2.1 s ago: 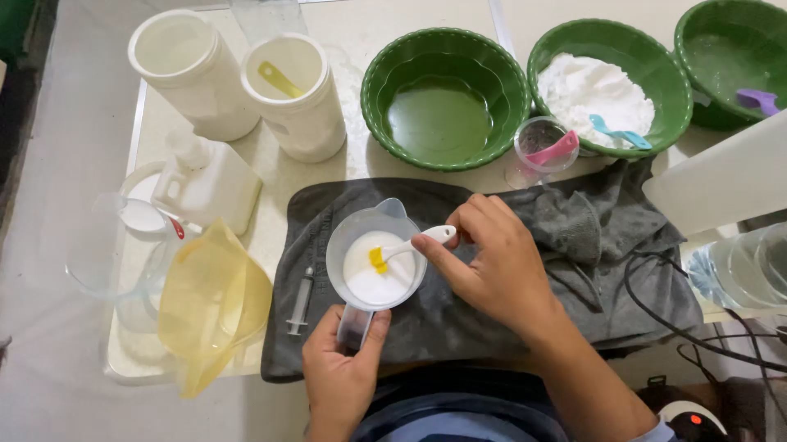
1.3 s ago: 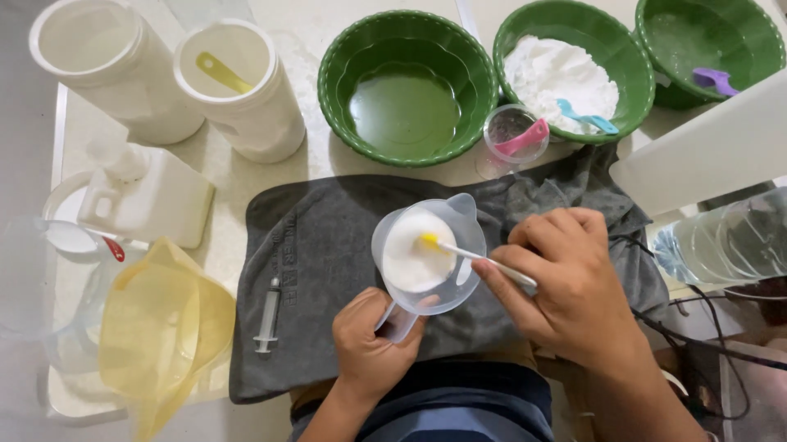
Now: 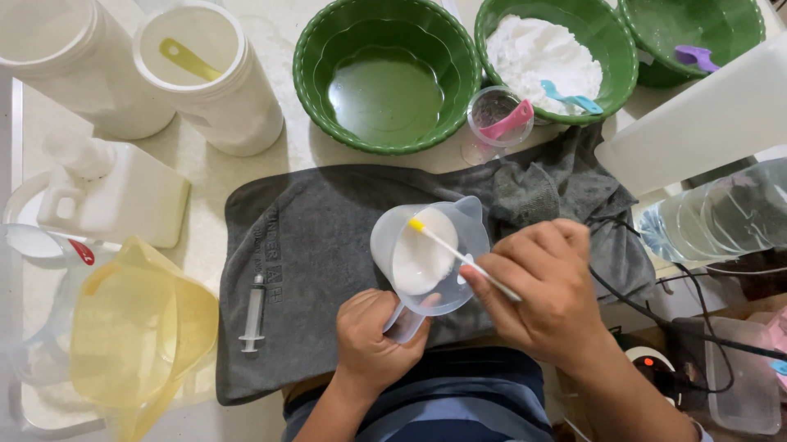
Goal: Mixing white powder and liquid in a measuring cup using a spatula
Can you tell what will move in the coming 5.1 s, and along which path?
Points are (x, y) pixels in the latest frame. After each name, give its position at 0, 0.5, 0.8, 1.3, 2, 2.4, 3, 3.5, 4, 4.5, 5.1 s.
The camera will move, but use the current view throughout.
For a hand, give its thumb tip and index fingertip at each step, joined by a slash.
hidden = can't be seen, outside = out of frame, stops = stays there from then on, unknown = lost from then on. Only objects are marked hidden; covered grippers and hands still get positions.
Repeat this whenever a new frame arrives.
small clear measuring cup with white mixture: (428, 257) (429, 254) (427, 254) (422, 256) (420, 258) (421, 254) (433, 262) (423, 281) (425, 287) (425, 294) (407, 307)
white-handled spatula with yellow head: (460, 255) (460, 273) (462, 278) (463, 257) (463, 270) (465, 268) (472, 282) (468, 304) (468, 309) (471, 312) (460, 316)
tall white plastic jerrycan: (701, 118) (701, 118) (701, 118) (701, 118) (701, 118) (783, 103) (676, 183) (582, 198) (573, 178) (574, 174) (566, 199)
left hand: (435, 297)/(392, 331) (436, 298)/(396, 331) (434, 299)/(392, 331) (433, 299)/(401, 324) (433, 298)/(404, 320) (432, 297)/(402, 319) (431, 309)/(380, 335) (424, 333)/(376, 362) (426, 339)/(372, 368) (423, 342)/(370, 378) (407, 356)/(346, 395)
right hand: (463, 270)/(476, 271) (470, 287)/(483, 286) (470, 290)/(484, 289) (462, 312)/(483, 270) (722, 90)/outside (664, 127)/outside (605, 206)/(692, 152) (558, 271)/(567, 229) (567, 259)/(535, 241) (563, 265)/(530, 243) (552, 243)/(632, 158)

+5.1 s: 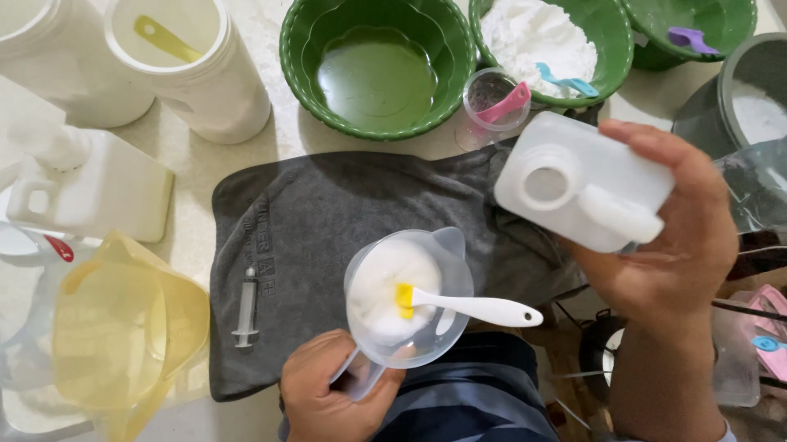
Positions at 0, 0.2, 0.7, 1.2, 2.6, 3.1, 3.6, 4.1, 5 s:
small clear measuring cup with white mixture: (407, 297) (387, 296) (393, 289) (405, 279) (417, 266) stops
white-handled spatula with yellow head: (461, 304) (437, 300) (442, 293) (452, 284) (455, 278) (454, 254) (441, 282) (454, 283) (451, 281)
tall white plastic jerrycan: (583, 182) (672, 124) (728, 96) (687, 95) (655, 112) stops
left hand: (409, 346)/(348, 388) (392, 346)/(353, 378) (400, 337)/(352, 379) (408, 328)/(360, 365) (425, 310)/(384, 346) (428, 312)/(393, 341) (420, 319)/(394, 338) (426, 316)/(393, 341) (419, 318)/(386, 341)
right hand: (556, 229)/(640, 140) (625, 175)/(786, 89) (698, 98)/outside (655, 92)/outside (473, 279)/(501, 291) (468, 263)/(484, 265) (441, 292)/(462, 286) (456, 286)/(481, 292) (453, 284)/(479, 292)

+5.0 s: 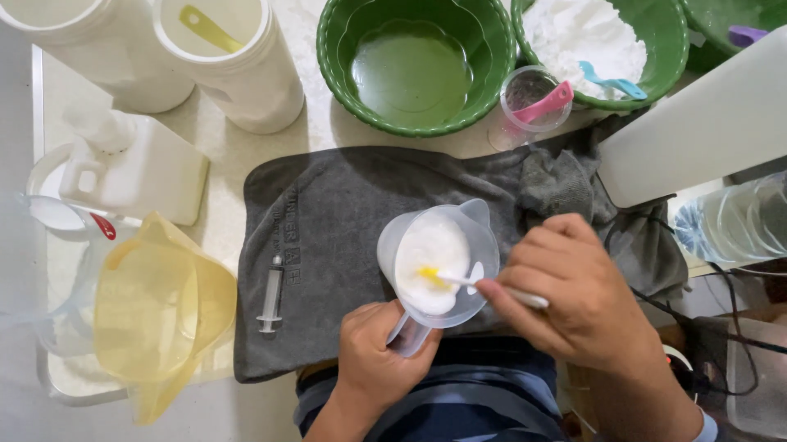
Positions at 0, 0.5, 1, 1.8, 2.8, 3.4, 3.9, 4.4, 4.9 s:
small clear measuring cup with white mixture: (438, 264) (438, 264) (437, 265) (439, 266) (448, 255) (445, 247) stops
white-handled spatula with yellow head: (475, 285) (462, 294) (472, 260) (481, 257) (481, 258) (468, 260) (494, 242) (483, 268) (464, 274)
left hand: (438, 318)/(404, 340) (437, 320)/(405, 341) (439, 319)/(409, 340) (441, 318)/(406, 345) (455, 300)/(418, 333) (450, 302)/(413, 328) (444, 304)/(411, 327) (443, 304)/(417, 321) (447, 302)/(419, 320)
right hand: (477, 288)/(503, 298) (460, 304)/(482, 301) (470, 272)/(490, 270) (483, 261)/(505, 267) (474, 268)/(495, 269) (464, 272)/(486, 275) (494, 241)/(516, 256) (486, 274)/(511, 286) (463, 282)/(487, 288)

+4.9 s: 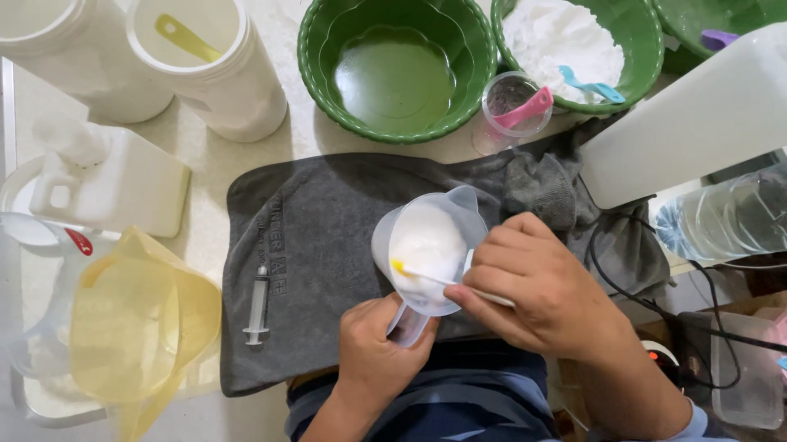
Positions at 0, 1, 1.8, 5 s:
small clear measuring cup with white mixture: (429, 252) (436, 257) (435, 259) (446, 245)
white-handled spatula with yellow head: (450, 284) (482, 250) (477, 268) (477, 262)
right hand: (449, 291)/(474, 296) (484, 251)/(504, 260) (481, 271)/(502, 284) (483, 278)/(500, 283)

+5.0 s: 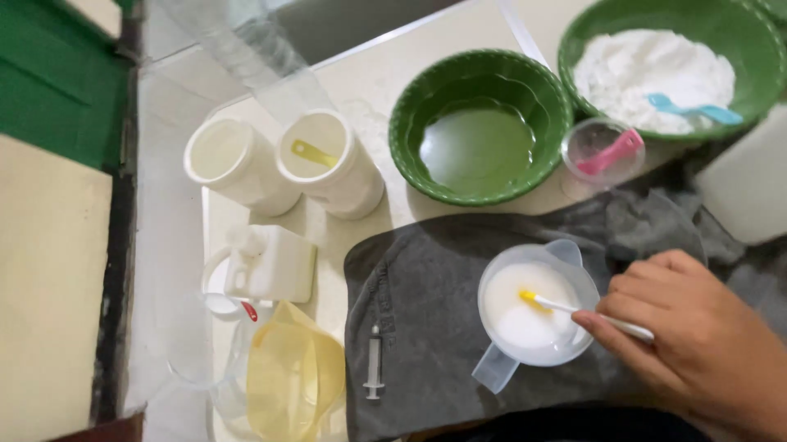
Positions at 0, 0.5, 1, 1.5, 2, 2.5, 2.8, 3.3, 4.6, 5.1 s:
white-handled spatula with yellow head: (578, 312) (568, 306) (566, 289) (585, 298) (580, 308) (587, 305) (592, 287) (600, 298) (567, 325) (586, 289)
right hand: (587, 328)/(609, 333) (573, 317)/(605, 330) (573, 298)/(604, 310) (591, 312)/(626, 328) (600, 308)/(618, 320) (607, 300)/(626, 322) (611, 294)/(630, 315) (618, 298)/(638, 324) (573, 332)/(605, 338) (586, 315)/(606, 321)

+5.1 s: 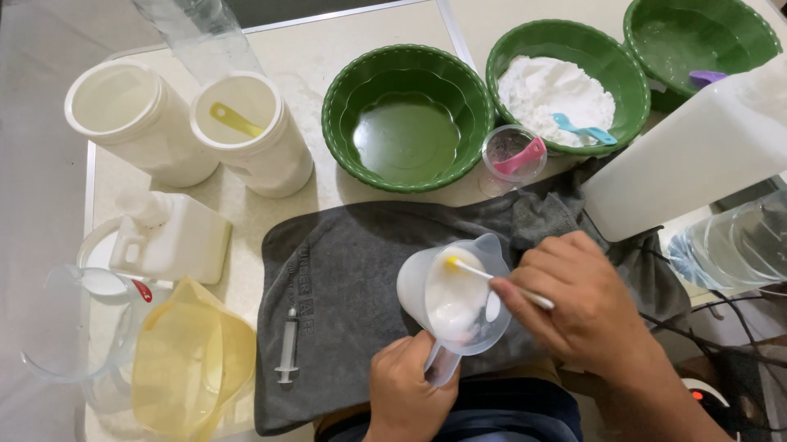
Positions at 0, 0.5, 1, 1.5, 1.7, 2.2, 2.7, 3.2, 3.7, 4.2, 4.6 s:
white-handled spatula with yellow head: (493, 279) (497, 312) (514, 304) (536, 285) (560, 292) (577, 306) (485, 302) (479, 305) (485, 343) (513, 308) (542, 281)
right hand: (491, 302)/(507, 308) (500, 314)/(526, 326) (523, 295)/(536, 321) (595, 275)/(577, 308) (630, 300)/(613, 324) (671, 337)/(624, 339) (488, 316)/(505, 320) (483, 323)/(499, 326) (480, 343)/(505, 345) (521, 294)/(533, 330) (603, 264)/(584, 296)

